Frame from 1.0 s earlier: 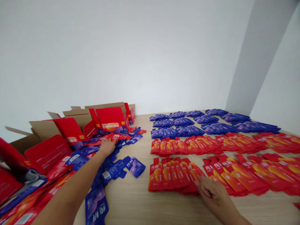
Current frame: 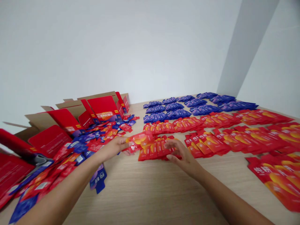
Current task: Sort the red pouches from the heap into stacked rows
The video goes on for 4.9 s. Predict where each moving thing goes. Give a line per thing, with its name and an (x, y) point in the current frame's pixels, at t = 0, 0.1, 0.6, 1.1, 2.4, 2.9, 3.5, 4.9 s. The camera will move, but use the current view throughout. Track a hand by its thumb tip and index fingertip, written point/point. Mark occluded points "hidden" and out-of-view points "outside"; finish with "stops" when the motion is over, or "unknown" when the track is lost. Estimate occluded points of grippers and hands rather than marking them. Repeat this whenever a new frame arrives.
red mango-print pouch: (140, 141) (154, 151) (166, 150) (166, 149) (175, 192) (174, 201) hidden (170, 190)
red mango-print pouch: hidden hidden hidden hidden (111, 133) (111, 133) (113, 133) (169, 145)
left hand: (132, 144)/(130, 148) (146, 152)/(144, 157) (162, 146)/(157, 153) (154, 140)/(152, 139) (148, 139)/(147, 150) (120, 141)/(116, 137) (115, 136)/(116, 135) (168, 149)/(170, 149)
right hand: (168, 156)/(168, 147) (167, 156)/(165, 149) (174, 143)/(179, 154) (172, 144)/(175, 151) (167, 172)/(175, 179) (158, 195)/(154, 182) (151, 207)/(146, 182) (175, 142)/(175, 144)

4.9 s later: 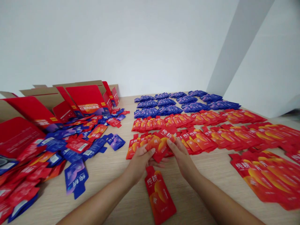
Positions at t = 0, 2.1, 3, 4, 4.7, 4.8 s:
red mango-print pouch: (161, 144) (193, 203) stops
red mango-print pouch: (114, 122) (114, 122) (163, 146) (169, 159) (169, 195) (170, 194)
left hand: (159, 148)/(161, 147) (118, 120)/(116, 119) (152, 131)/(147, 135) (176, 170)/(165, 177) (117, 129)/(118, 131) (107, 130)/(107, 128)
right hand: (167, 140)/(167, 142) (170, 151)/(173, 157) (158, 151)/(156, 158) (168, 139)/(169, 146) (159, 172)/(157, 167) (160, 173)/(158, 167)

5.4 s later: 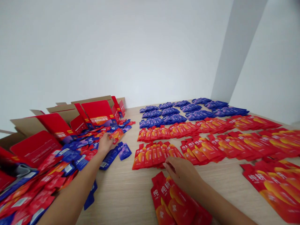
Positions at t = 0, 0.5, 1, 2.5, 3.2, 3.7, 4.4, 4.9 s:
red mango-print pouch: (116, 136) (160, 155) (161, 153) (176, 198) (178, 201) stops
red mango-print pouch: (90, 154) (90, 154) (90, 154) (90, 154) (102, 151) (105, 150) (173, 159) (173, 150)
left hand: (113, 138)/(113, 135) (152, 151)/(152, 137) (174, 165)/(171, 174) (151, 145)/(148, 161) unknown
right hand: (166, 164)/(166, 169) (165, 158)/(167, 163) (171, 151)/(175, 163) (165, 170)/(171, 174) (169, 165)/(171, 170) (166, 165)/(167, 170) (174, 148)/(175, 153) (175, 144)/(178, 148)

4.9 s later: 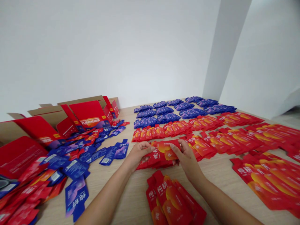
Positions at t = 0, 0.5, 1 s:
red mango-print pouch: (165, 152) (157, 165) (159, 160)
left hand: (155, 146)/(149, 149) (153, 142)/(147, 148) (148, 138)/(148, 148)
right hand: (169, 144)/(172, 148) (157, 170)/(154, 166) (158, 160)/(158, 158)

